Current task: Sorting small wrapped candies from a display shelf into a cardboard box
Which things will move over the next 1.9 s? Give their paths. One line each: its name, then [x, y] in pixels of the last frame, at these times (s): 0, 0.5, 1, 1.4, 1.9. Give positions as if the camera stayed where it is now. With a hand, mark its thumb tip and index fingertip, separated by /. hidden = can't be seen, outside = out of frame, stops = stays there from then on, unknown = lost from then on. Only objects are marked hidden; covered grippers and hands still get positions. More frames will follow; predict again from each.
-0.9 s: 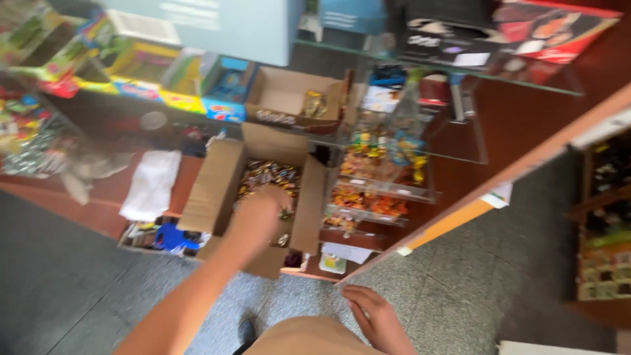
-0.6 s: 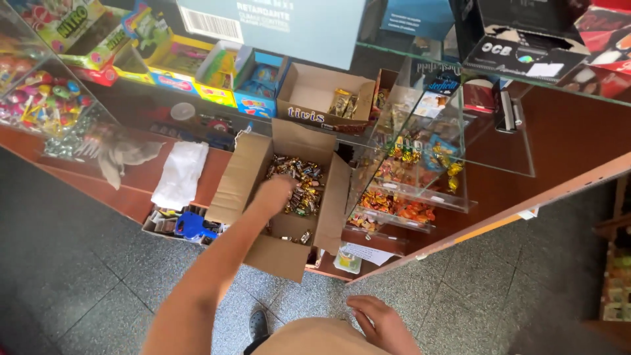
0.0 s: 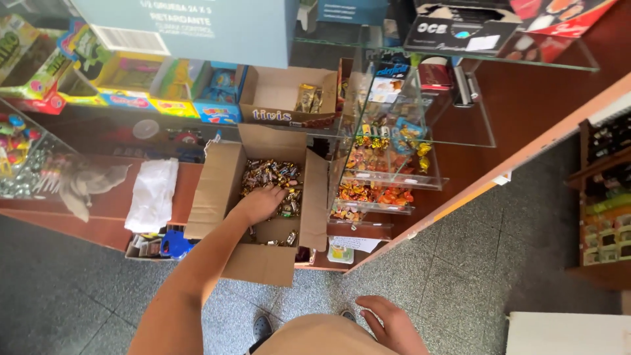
gold-wrapped candies: hidden [274, 185] [325, 244] [336, 242] [356, 227]
left hand: [268, 202]/[285, 191] [279, 192]/[283, 181] [324, 252]/[333, 239] [332, 256]/[341, 236] [334, 258]/[333, 223]
right hand: [362, 314]/[356, 303] [350, 306]/[344, 294] [326, 273]/[324, 251] [337, 265]/[337, 251] [357, 250]/[363, 235]

